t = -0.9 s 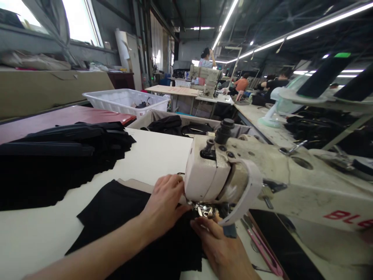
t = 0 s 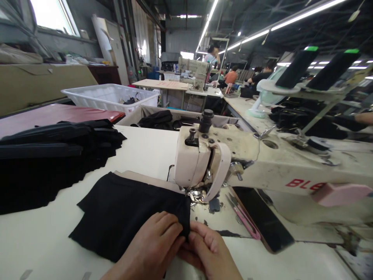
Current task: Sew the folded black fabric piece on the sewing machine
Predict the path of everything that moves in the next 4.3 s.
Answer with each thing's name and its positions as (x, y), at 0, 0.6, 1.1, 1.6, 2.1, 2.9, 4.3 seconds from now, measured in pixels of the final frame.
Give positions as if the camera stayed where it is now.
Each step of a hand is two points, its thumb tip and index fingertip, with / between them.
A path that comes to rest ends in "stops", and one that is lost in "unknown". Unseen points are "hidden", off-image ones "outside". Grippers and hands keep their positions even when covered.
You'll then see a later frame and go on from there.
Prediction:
folded black fabric piece with beige edge: (133, 214) (132, 216) (134, 213) (134, 214) (134, 215) (132, 218) (162, 237)
left hand: (181, 234)/(185, 238) (177, 230)/(183, 231) (179, 239)/(187, 238) (183, 252)/(190, 243) (183, 247)/(189, 242) (175, 207)/(185, 199) (164, 210)/(171, 193)
right hand: (186, 230)/(176, 225) (185, 228)/(178, 224) (179, 238)/(174, 246) (182, 241)/(174, 247) (189, 260)/(179, 237) (186, 242)/(177, 240) (181, 263)/(175, 236)

